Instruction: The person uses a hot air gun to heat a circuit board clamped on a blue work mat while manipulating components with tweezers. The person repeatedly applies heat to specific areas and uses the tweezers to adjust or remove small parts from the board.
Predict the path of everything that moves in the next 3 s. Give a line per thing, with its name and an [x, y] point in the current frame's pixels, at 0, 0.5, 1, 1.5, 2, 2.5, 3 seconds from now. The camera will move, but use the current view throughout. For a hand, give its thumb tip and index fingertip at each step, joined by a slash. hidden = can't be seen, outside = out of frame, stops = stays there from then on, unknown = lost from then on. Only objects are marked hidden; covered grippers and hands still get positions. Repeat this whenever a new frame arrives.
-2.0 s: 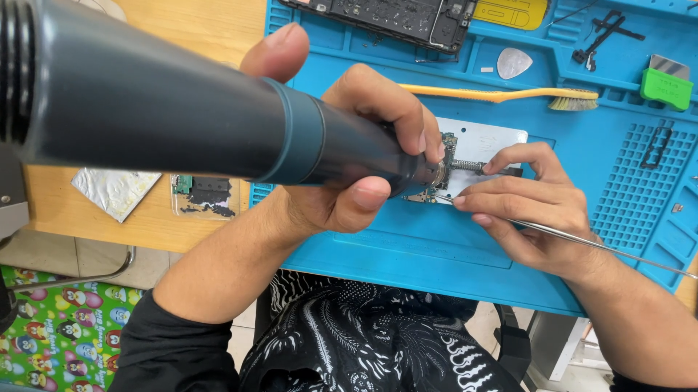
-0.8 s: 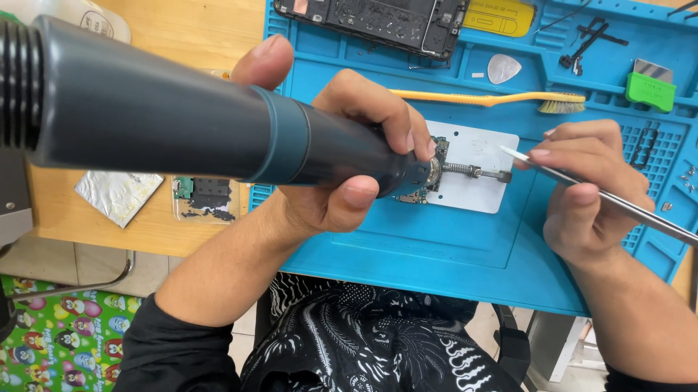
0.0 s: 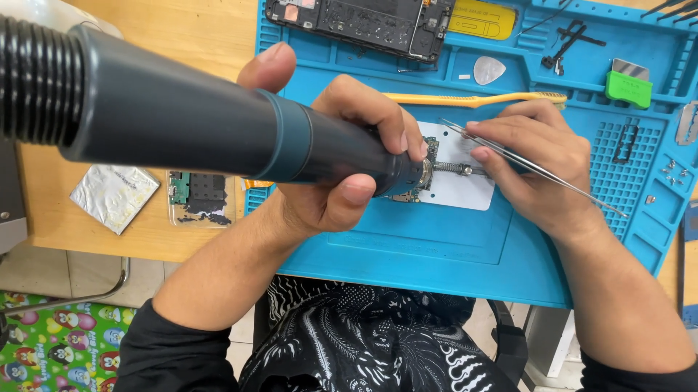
dark hot air gun with teal ring: [253, 133] [255, 136] [252, 135] [269, 133] [283, 138] [304, 149] [315, 133]
metal tweezers: [532, 167] [533, 167] [554, 169] [539, 183] [582, 186] [588, 182] [564, 179]
left hand: [368, 182]/[387, 128] [367, 185]/[371, 111] [364, 185]/[367, 106] [368, 180]/[301, 67] [372, 178]/[300, 65] [385, 191]/[324, 79] [389, 193]/[347, 77]
right hand: [473, 147]/[471, 132] [476, 144]/[472, 133] [501, 138]/[498, 127] [486, 155]/[490, 145] [505, 170]/[494, 158] [509, 171]/[493, 162] [513, 170]/[498, 163]

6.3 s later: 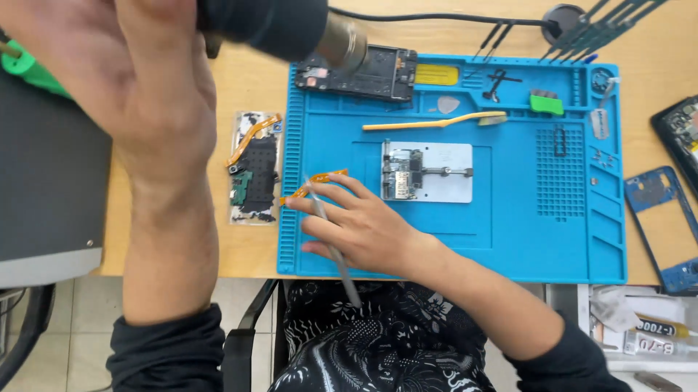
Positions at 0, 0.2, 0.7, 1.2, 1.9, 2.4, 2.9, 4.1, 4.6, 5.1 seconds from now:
dark hot air gun with teal ring: hidden [224, 36] [293, 138] [312, 154] [315, 149] [304, 145] [304, 142] [357, 186] [295, 120] [302, 146]
metal tweezers: [333, 245] [461, 230] [516, 286] [674, 193] outside [642, 119] [642, 114] outside hidden hidden
right hand: [301, 247]/[316, 230] [423, 220]/[428, 209] [479, 288]/[492, 246] [662, 188]/[639, 151] [687, 78]/[657, 89] [605, 105]/[630, 110] [609, 103]/[633, 103] outside unknown

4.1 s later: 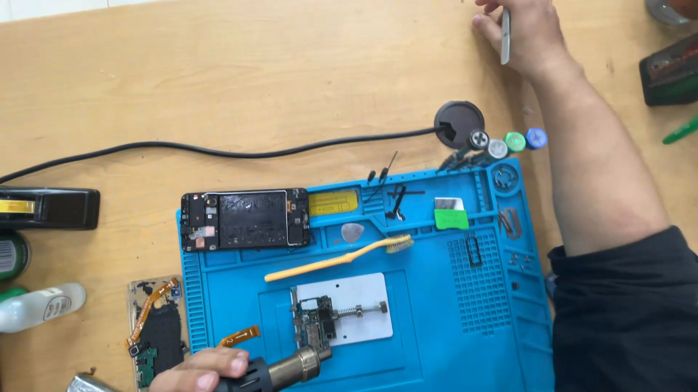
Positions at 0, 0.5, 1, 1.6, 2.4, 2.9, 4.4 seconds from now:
dark hot air gun with teal ring: [256, 378] outside outside outside outside outside [180, 359]
metal tweezers: [506, 30] hidden hidden [556, 180] [515, 344] [426, 321] [414, 334]
left hand: outside/[210, 374] outside/[100, 378] outside outside outside/[215, 367] outside/[296, 372] [256, 387]/[170, 314]

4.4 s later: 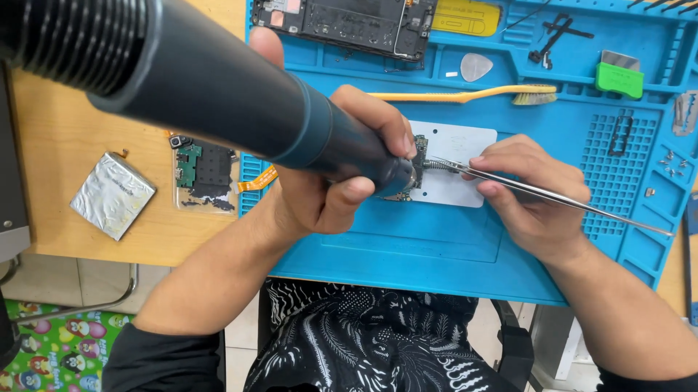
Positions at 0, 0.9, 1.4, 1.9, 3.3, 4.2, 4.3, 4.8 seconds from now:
dark hot air gun with teal ring: [273, 112] [229, 118] [237, 125] [243, 132] [240, 127] [247, 125] [247, 124] [243, 120]
metal tweezers: [549, 196] [544, 220] [536, 221] [540, 220] [539, 216] [541, 213] stops
left hand: [365, 182]/[266, 48] [354, 183]/[386, 138] [358, 181]/[391, 137] [362, 189]/[392, 142] [359, 180]/[390, 133] [364, 184]/[395, 132] [363, 181]/[394, 131] [359, 174]/[391, 122]
right hand: [479, 184]/[474, 165] [458, 203]/[458, 195] [453, 204]/[454, 196] [455, 202]/[455, 195] [457, 196]/[458, 189] [462, 190]/[462, 188] stops

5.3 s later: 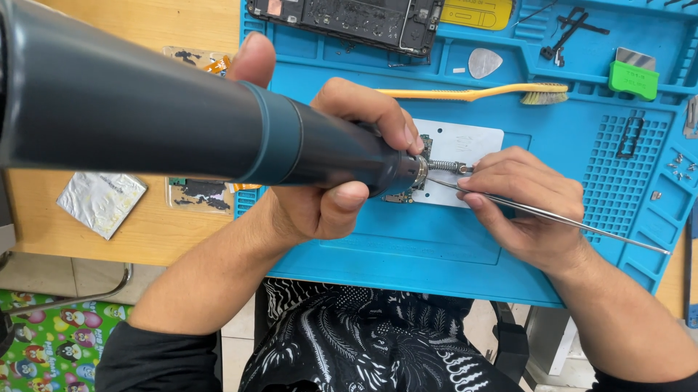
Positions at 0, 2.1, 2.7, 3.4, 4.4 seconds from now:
dark hot air gun with teal ring: [229, 128] [259, 290] [270, 109] [233, 111] [226, 131]
metal tweezers: [548, 216] [497, 201] [508, 194] [584, 153] [548, 158]
metal clamp holder with circuit board: [441, 163] [435, 153] [430, 153] [430, 168] [430, 168]
left hand: [360, 189]/[395, 132] [141, 295]/[147, 262] [286, 121]/[303, 105] [332, 176]/[256, 37] [326, 186]/[364, 118]
right hand: [465, 190]/[463, 188] [467, 186]/[462, 183] [470, 184]/[471, 160] [529, 120]/[543, 101] [489, 158]/[469, 151]

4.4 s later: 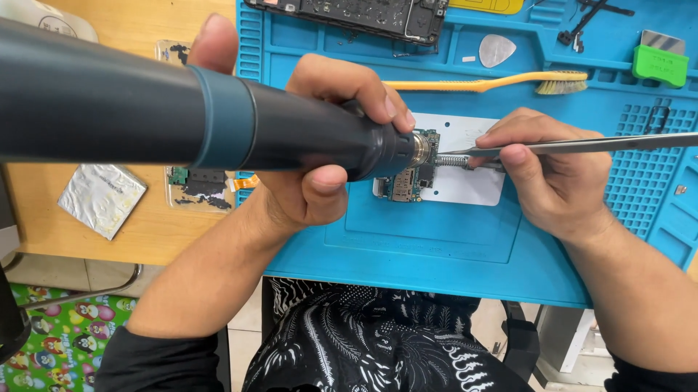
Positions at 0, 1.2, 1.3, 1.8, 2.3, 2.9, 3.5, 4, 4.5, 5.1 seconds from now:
dark hot air gun with teal ring: [213, 118] [209, 115] [204, 108] [210, 110] [226, 124] [222, 131] [237, 140] [217, 131] [205, 128] [211, 123]
metal tweezers: [573, 146] [570, 146] [573, 143] [577, 140] [580, 141] [581, 142] [584, 142] [586, 144] stops
left hand: [326, 179]/[369, 102] [335, 174]/[379, 102] [327, 170]/[370, 102] [339, 171]/[380, 97] [356, 177]/[391, 113] [354, 181]/[388, 116] [356, 185]/[389, 121] [349, 183]/[377, 110] [342, 176]/[374, 113] [344, 177]/[375, 110]
right hand: [506, 146]/[484, 140] [514, 144]/[490, 135] [526, 140]/[499, 130] [534, 135]/[506, 124] [532, 136]/[504, 125] [531, 135]/[504, 125] [530, 137]/[504, 126] stops

